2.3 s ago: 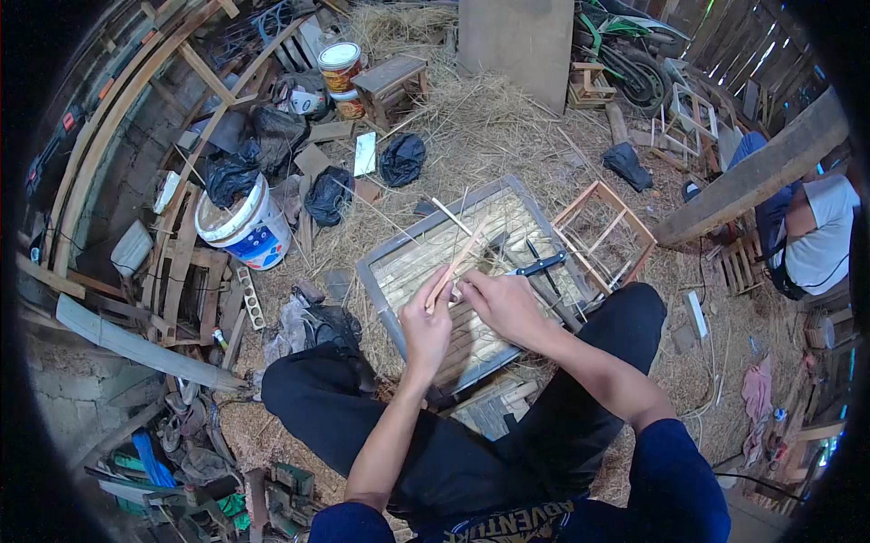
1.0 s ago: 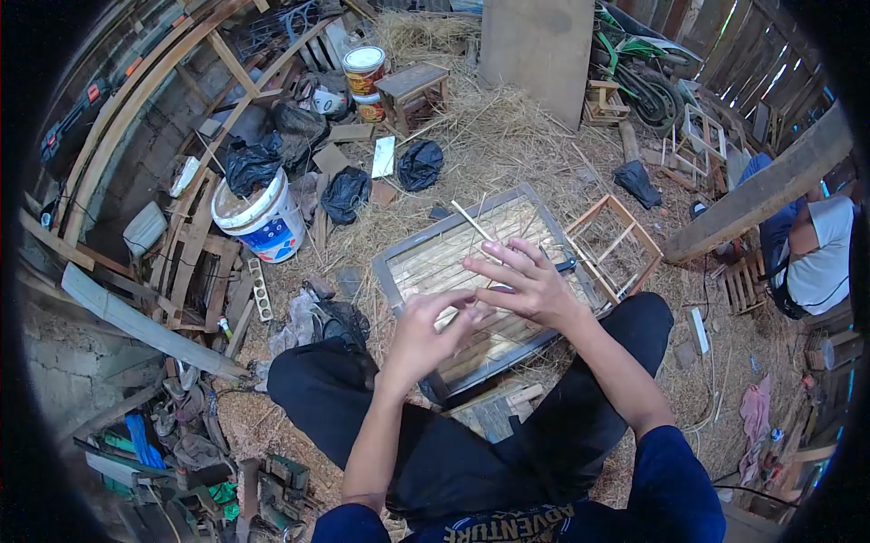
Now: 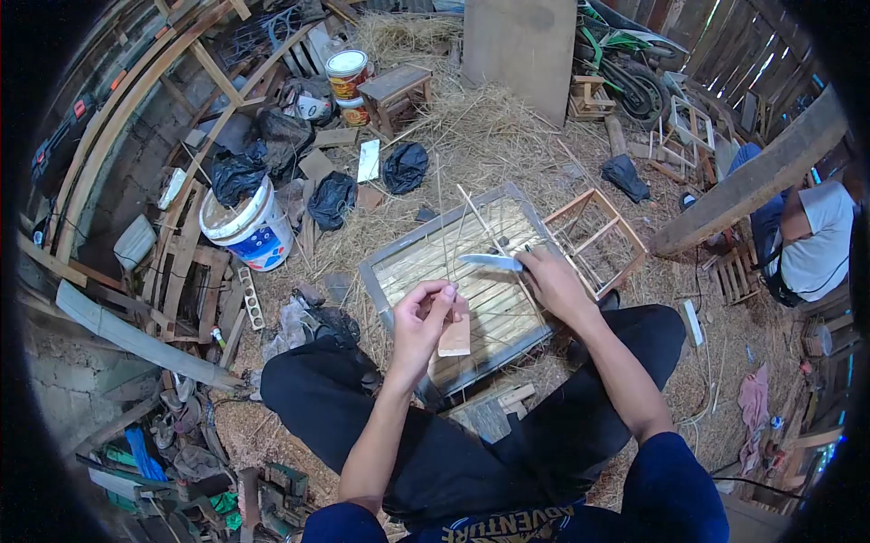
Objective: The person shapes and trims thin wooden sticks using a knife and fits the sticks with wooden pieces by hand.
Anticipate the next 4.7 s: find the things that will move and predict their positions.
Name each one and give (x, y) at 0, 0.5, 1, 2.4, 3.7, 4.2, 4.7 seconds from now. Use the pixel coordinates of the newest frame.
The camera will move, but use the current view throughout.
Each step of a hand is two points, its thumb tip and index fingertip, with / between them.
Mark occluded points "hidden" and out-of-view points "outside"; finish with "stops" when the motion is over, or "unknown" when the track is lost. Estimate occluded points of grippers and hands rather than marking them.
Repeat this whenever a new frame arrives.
knife with black handle: (503, 263) (459, 302) (451, 304) (464, 293) (467, 322) (469, 317) (483, 282)
flat wooden piece: (455, 327) (455, 335) (452, 346) (452, 348) (457, 369) (451, 367) (446, 370)
thin wooden stick: (446, 255) (454, 258) (460, 262) (455, 326) (467, 319) stops
left hand: (451, 291)/(456, 285) (453, 296)/(457, 284) (454, 316)/(457, 292) (458, 313)/(466, 301) (464, 326)/(474, 303) (463, 332)/(475, 305) (460, 331)/(473, 310)
right hand: (532, 272)/(522, 258) (476, 299)/(471, 256) (471, 307)/(467, 257) (481, 285)/(480, 241) (479, 326)/(469, 269) (480, 320)/(476, 286) (489, 286)/(498, 269)

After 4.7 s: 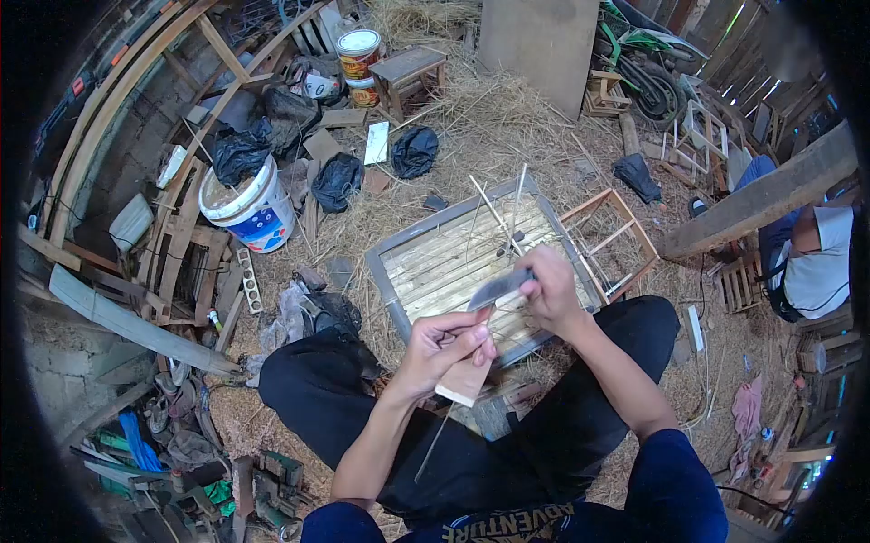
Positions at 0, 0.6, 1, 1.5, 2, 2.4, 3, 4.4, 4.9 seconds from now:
knife with black handle: (507, 284) (521, 266) (499, 297) (510, 286) (479, 327) (477, 334) (501, 282) (502, 310) (523, 255)
flat wooden piece: (465, 376) (476, 383) (478, 375) (478, 370) (469, 365) (472, 369) (462, 361) (461, 390) (451, 397)
left hand: (483, 336)/(496, 313) (487, 341)/(497, 315) (487, 335)/(496, 314) (495, 335)/(502, 307) (486, 335)/(490, 295) (486, 334)/(490, 296) (473, 314)/(484, 291) (479, 350)/(495, 336) (467, 360)/(479, 320)
right hand: (516, 289)/(522, 270) (530, 275)/(533, 259) (507, 304)/(515, 282) (518, 294)/(525, 278) (490, 327)/(506, 304) (489, 339)/(507, 311) (506, 293)/(522, 273) (511, 314)/(529, 288) (530, 262)/(548, 251)

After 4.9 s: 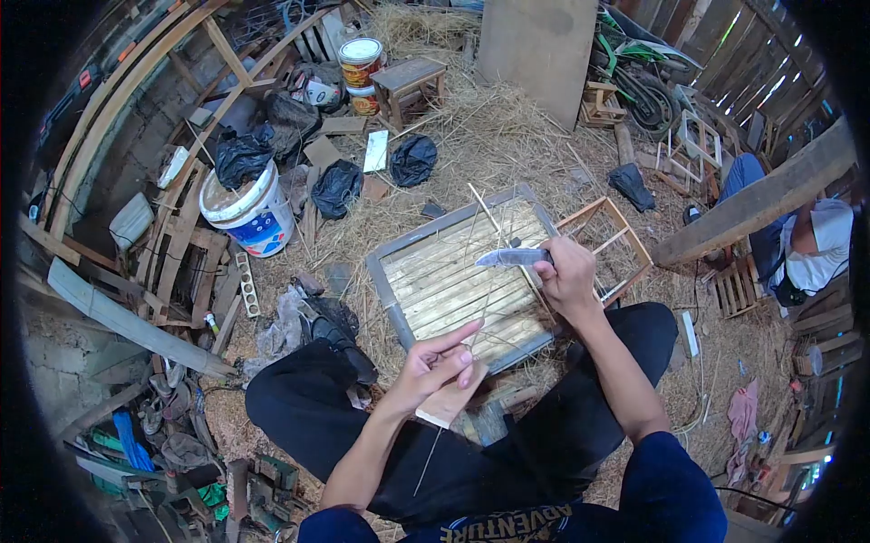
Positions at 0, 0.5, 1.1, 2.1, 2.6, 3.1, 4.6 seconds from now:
knife with black handle: (521, 257) (525, 266) (504, 290) (553, 246) (545, 248) (460, 300) (487, 288)
flat wooden piece: (451, 394) (459, 407) (479, 390) (469, 380) (500, 324) (472, 377) (470, 365)
thin wooden stick: (476, 335) (479, 333) (482, 317) (467, 307) (490, 231) (453, 282) hidden
left hand: (467, 357)/(479, 319) (471, 350)/(488, 325) (494, 316)/(503, 295) (467, 294)/(480, 269) (488, 231)/(507, 233) (476, 309)/(480, 297) (478, 303)/(489, 279)
right hand: (528, 263)/(545, 254) (534, 274)/(550, 262) (518, 297)/(535, 275) (565, 254)/(570, 248) (560, 256)/(562, 244) (476, 319)/(497, 280) (504, 295)/(531, 268)

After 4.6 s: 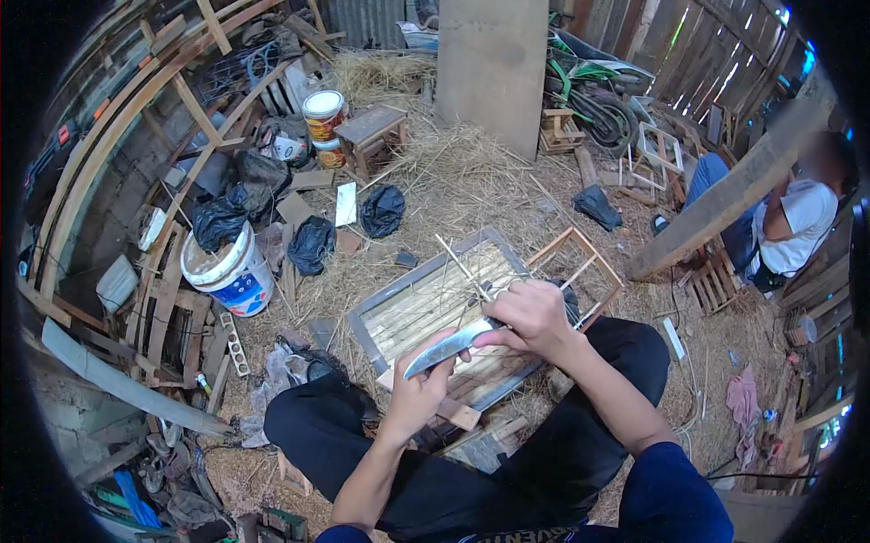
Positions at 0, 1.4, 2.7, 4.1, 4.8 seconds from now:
knife with black handle: (459, 341) (612, 251) (577, 276) (551, 318) (536, 318)
flat wooden piece: (453, 410) (535, 370) (519, 388) (528, 397) (519, 398)
thin wooden stick: hidden (552, 295) (535, 316) hidden hidden
left hand: (453, 354)/(460, 332) (550, 305)/(556, 282) (537, 327)/(545, 299) (541, 329)/(550, 301) (523, 331)/(534, 317)
right hand: (475, 345)/(498, 317) (616, 262)/(624, 257) (592, 275)/(602, 269) (565, 319)/(583, 295) (548, 323)/(565, 299)

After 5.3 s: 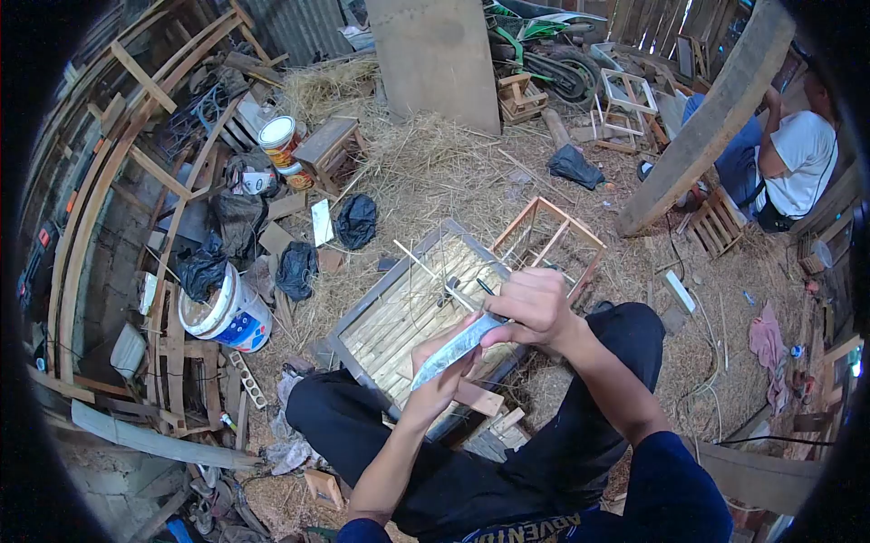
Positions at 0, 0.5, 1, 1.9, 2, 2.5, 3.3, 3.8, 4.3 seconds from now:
knife with black handle: (462, 345) (577, 205) (472, 345) (517, 246) (567, 198) (465, 343) (483, 339) (504, 302) (473, 347)
flat wooden piece: (473, 396) (488, 422) (469, 415) (464, 427) (469, 435) (456, 419) (470, 414) (456, 421) (472, 411)
thin wooden stick: hidden (498, 349) (489, 347) (471, 342) (487, 354) hidden hidden (452, 332) hidden
left hand: (470, 346)/(472, 316) (497, 359)/(506, 329) (471, 354)/(471, 318) (468, 356)/(472, 316) (477, 363)/(486, 326) (463, 353)/(466, 322) (474, 359)/(478, 327) (449, 346)/(449, 308) (474, 356)/(474, 314)
right hand: (480, 343)/(495, 309) (581, 213)/(587, 208) (484, 350)/(496, 316) (532, 261)/(547, 243) (574, 223)/(584, 215) (478, 352)/(492, 314) (496, 337)/(514, 302) (512, 312)/(530, 279) (486, 350)/(502, 311)

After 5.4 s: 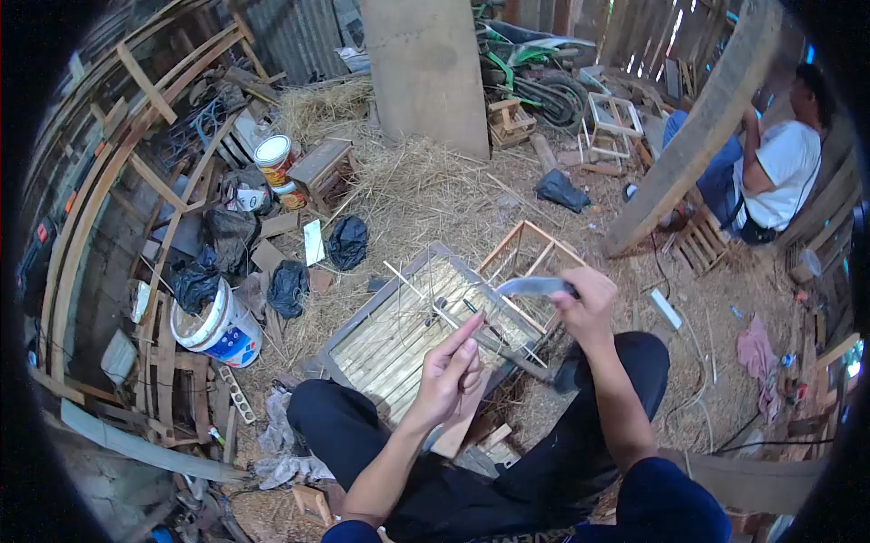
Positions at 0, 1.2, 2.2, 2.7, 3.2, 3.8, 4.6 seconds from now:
knife with black handle: (542, 286) (510, 319) (495, 264) hidden hidden (463, 354) (463, 354)
flat wooden piece: (461, 414) (479, 409) (442, 416) (426, 408) (451, 397) (499, 348) (465, 311)
thin wooden stick: (474, 331) (483, 316) (442, 326) (423, 332) (421, 337) (518, 288) (482, 272)
left hand: (471, 345)/(480, 312) (485, 337)/(486, 304) (440, 346)/(446, 315) (415, 343)/(431, 328) (426, 343)/(430, 331) (466, 334)/(445, 296) (460, 324)/(464, 314)
right hand: (547, 295)/(561, 276) (517, 326)/(533, 299) (510, 271)/(519, 265) (449, 345)/(445, 323) (451, 424)/(419, 371) (510, 298)/(490, 310) (477, 343)/(454, 285)

